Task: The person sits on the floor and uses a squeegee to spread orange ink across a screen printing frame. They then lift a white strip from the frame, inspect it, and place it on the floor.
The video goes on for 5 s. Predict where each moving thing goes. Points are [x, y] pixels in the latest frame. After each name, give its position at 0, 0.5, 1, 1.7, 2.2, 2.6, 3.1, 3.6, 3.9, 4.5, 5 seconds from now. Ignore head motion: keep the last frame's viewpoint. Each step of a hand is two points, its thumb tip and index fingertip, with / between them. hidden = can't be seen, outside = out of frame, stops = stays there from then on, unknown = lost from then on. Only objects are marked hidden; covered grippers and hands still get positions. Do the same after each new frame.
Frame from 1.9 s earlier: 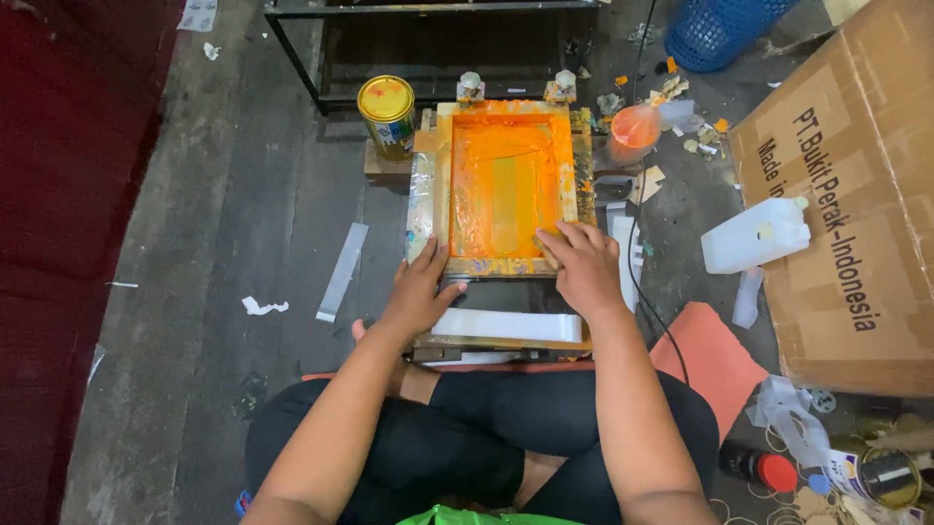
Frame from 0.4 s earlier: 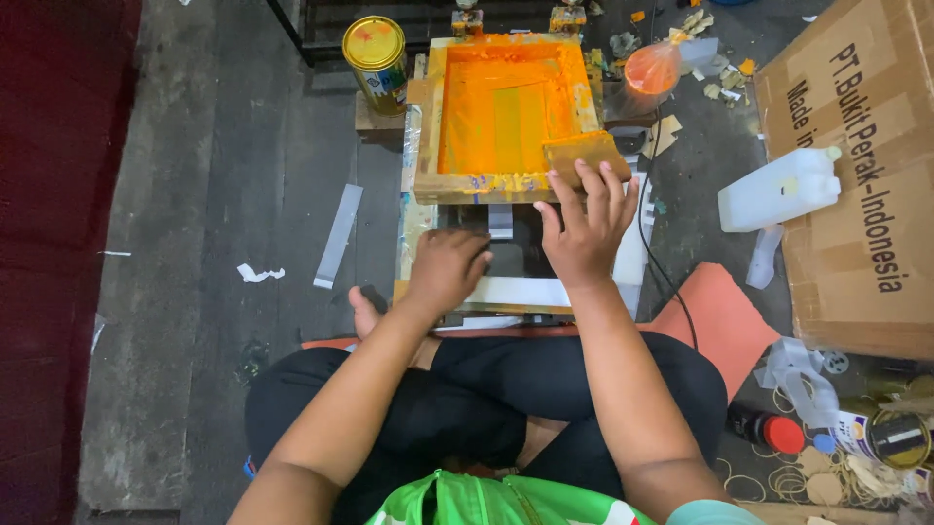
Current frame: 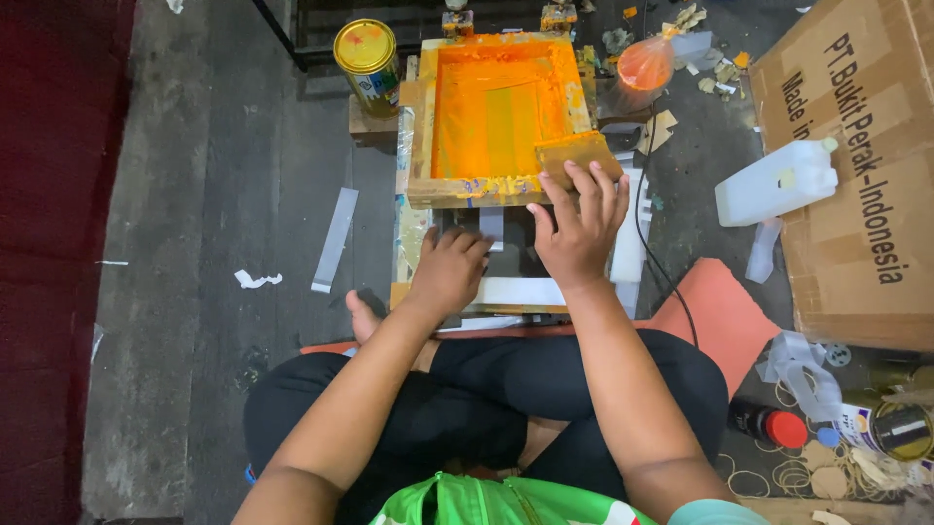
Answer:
wooden squeegee: [576, 156] [574, 158] [573, 160] [570, 163] [564, 176] [561, 182] [558, 178] [555, 189] stops
translucent white strip: [492, 227] [487, 232] [484, 234] [490, 231] [487, 239] [477, 244] [487, 225] [513, 233] [537, 237] [527, 227] [509, 223]
left hand: [484, 263]/[490, 244] [483, 266]/[487, 248] [476, 260]/[479, 246] [466, 258]/[472, 248] [445, 251]/[459, 241] [426, 236]/[441, 232] [421, 218]/[427, 213] [439, 225]/[459, 218] [474, 241]/[488, 244] [452, 230]/[465, 223] [418, 220]/[430, 220]
right hand: [532, 200]/[541, 179] [533, 202]/[542, 182] [533, 205]/[542, 185] [531, 208]/[541, 188] [531, 226]/[534, 197] [533, 235]/[529, 197] [509, 243]/[509, 196] [489, 237]/[479, 220] [479, 245]/[469, 227] [495, 230]/[487, 215] [512, 219]/[507, 204]

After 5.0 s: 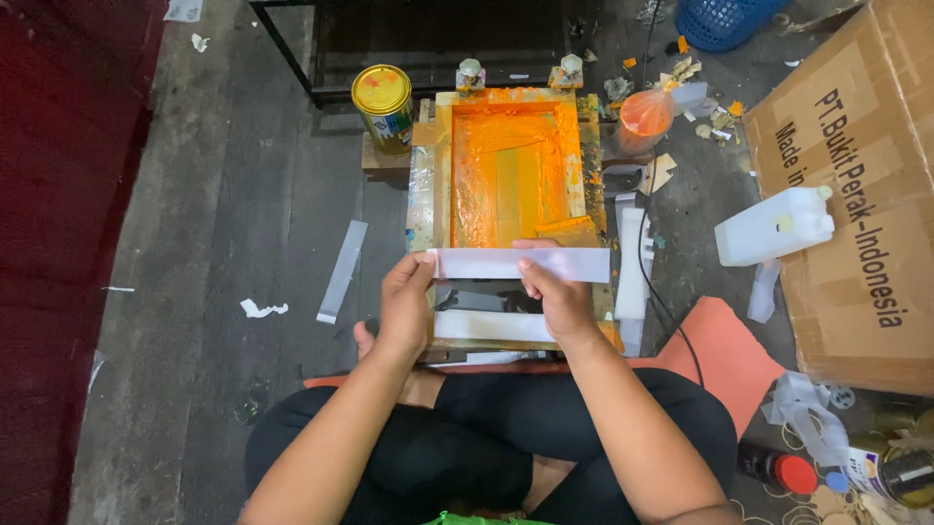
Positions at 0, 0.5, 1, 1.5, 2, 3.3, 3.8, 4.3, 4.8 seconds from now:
translucent white strip: [520, 264] [526, 261] [482, 254] [462, 251] [442, 254] [428, 279] [451, 261] [474, 248] [476, 247]
left hand: [430, 259]/[441, 259] [460, 266]/[461, 257] [421, 249]/[426, 255] [405, 246]/[409, 252] [416, 258]/[445, 231] [475, 271]/[458, 285] [441, 256]/[439, 262] [413, 240]/[435, 251] [412, 242]/[406, 240]
right hand: [523, 261]/[517, 246] [531, 256]/[527, 240] [531, 257]/[527, 239] [541, 254]/[526, 237] [529, 260]/[512, 243] [504, 274]/[489, 258] [535, 259]/[520, 243] [554, 249]/[541, 231] [553, 249]/[542, 230]

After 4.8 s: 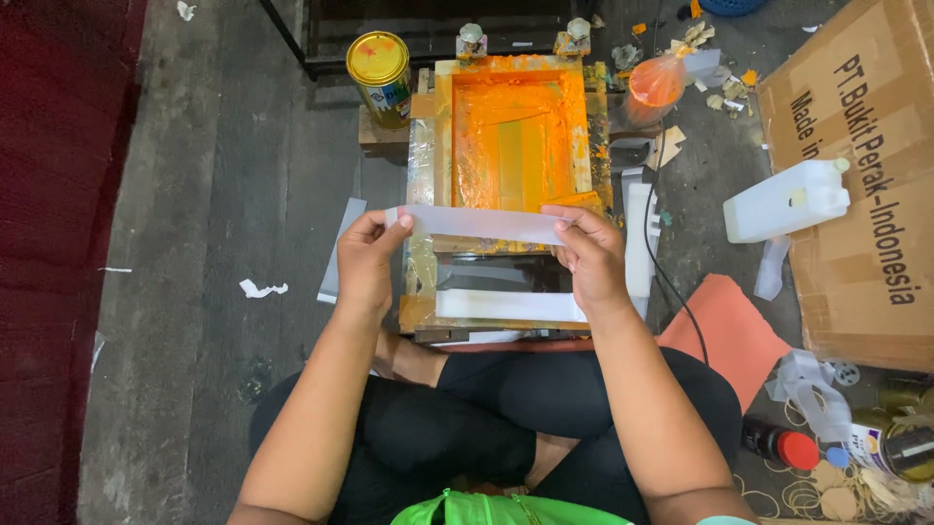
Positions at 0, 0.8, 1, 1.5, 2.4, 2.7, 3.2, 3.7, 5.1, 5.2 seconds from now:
translucent white strip: [479, 223] [475, 215] [478, 215] [490, 216] [503, 222] [544, 256] [559, 272] [557, 269] [491, 252] [485, 250]
left hand: [413, 219]/[406, 217] [404, 218]/[404, 209] [403, 223]/[406, 213] [390, 237]/[406, 207] [429, 231]/[415, 208] [473, 256]/[462, 233] [494, 273]/[488, 255] [493, 267]/[485, 251] [411, 245]/[406, 236] [403, 241]/[397, 235]
right hand: [558, 225]/[546, 206] [561, 223]/[551, 205] [565, 221]/[554, 205] [571, 231]/[561, 212] [570, 234]/[561, 195] [516, 260]/[508, 226] [497, 266]/[486, 247] [497, 263]/[488, 244] [507, 255]/[500, 231] [509, 254]/[500, 231]

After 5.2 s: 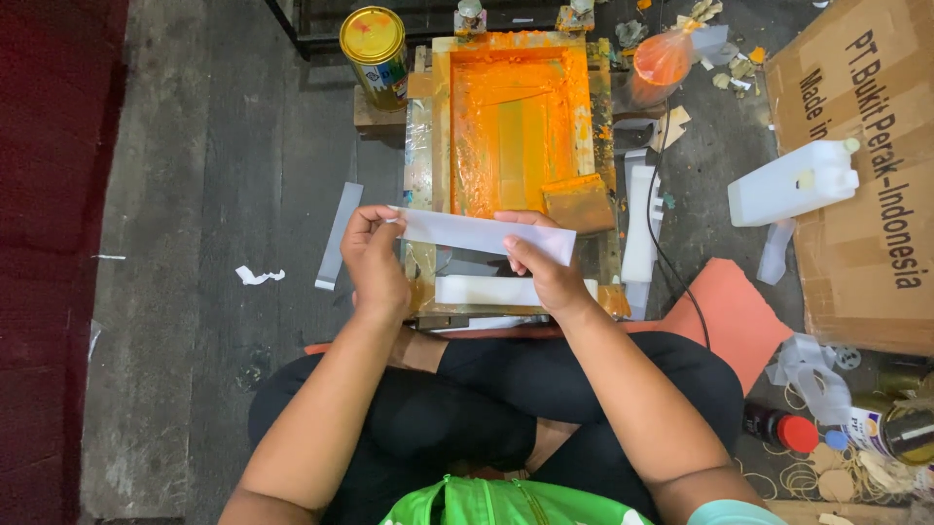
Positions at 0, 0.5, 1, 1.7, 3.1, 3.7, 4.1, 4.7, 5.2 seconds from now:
translucent white strip: [485, 235] [457, 227] [449, 221] [434, 225] [411, 250] [435, 237] [453, 224] [463, 210] [441, 207]
left hand: [400, 226]/[394, 220] [377, 222]/[367, 220] [368, 220]/[347, 219] [424, 224]/[443, 181] [492, 231]/[478, 246] [459, 223]/[443, 231] [436, 212]/[426, 222] [393, 193]/[418, 191] [372, 187]/[385, 178]
right hand: [508, 239]/[500, 215] [517, 231]/[509, 211] [537, 223]/[523, 201] [528, 224]/[517, 206] [500, 244]/[487, 225] [527, 229]/[516, 210] [545, 218]/[535, 199] [555, 209]/[548, 188] [530, 216]/[528, 193]

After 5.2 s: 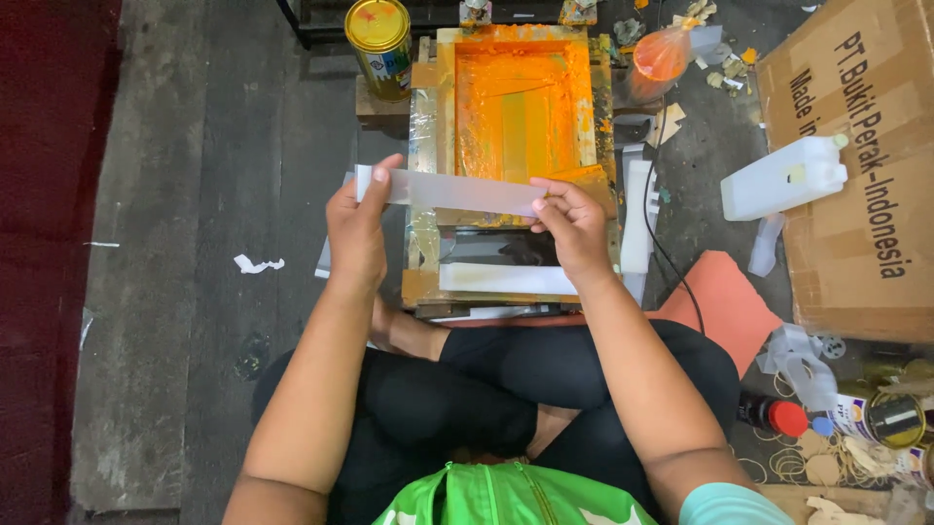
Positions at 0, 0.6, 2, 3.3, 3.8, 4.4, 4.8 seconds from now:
translucent white strip: [451, 193] [401, 211] [337, 208] [344, 211] stops
left hand: [385, 170]/[397, 161] [332, 191]/[329, 181] [323, 247]/[315, 245] [338, 257]/[310, 234] [334, 251]/[314, 240] [332, 227]/[312, 231] [328, 226]/[310, 232]
right hand: [537, 203]/[535, 181] [488, 237]/[486, 212] [348, 160]/[344, 152] [359, 175]/[354, 159] [358, 177]/[352, 165] stops

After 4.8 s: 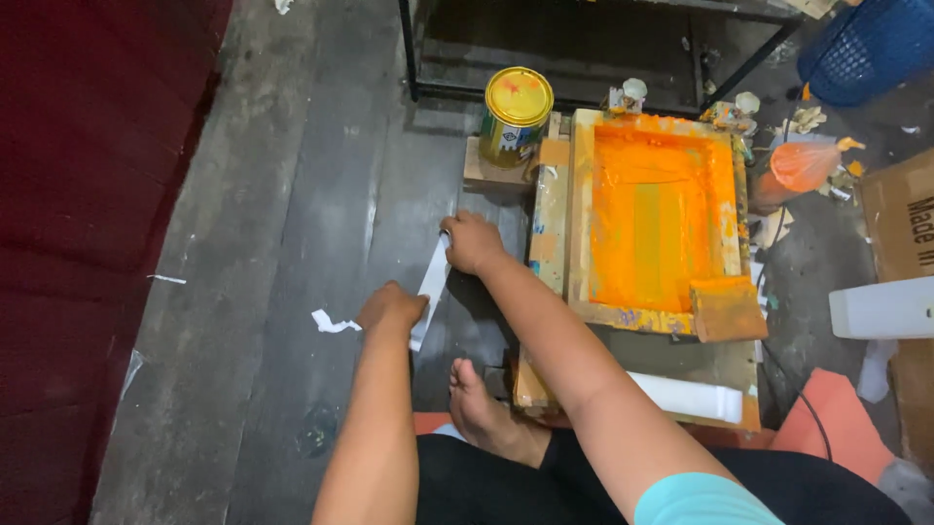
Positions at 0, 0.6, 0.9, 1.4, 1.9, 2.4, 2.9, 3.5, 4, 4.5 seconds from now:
translucent white strip: [433, 284] [433, 300] [447, 298] [453, 309] stops
left hand: [424, 299]/[398, 300] [431, 281]/[399, 273] [456, 281]/[425, 250] [634, 432]/[641, 355] [608, 417]/[606, 371] [602, 411]/[600, 374] [603, 411]/[600, 373] [601, 412]/[600, 374] [595, 403]/[594, 377] [611, 390]/[611, 385]
right hand: [449, 246]/[443, 227] [449, 294]/[439, 272] [621, 407]/[609, 388] [718, 420]/[717, 362] [678, 425]/[666, 375] [689, 417]/[675, 380] [693, 418]/[679, 382] [699, 422]/[688, 383] [703, 424]/[694, 391] [718, 428]/[709, 395]

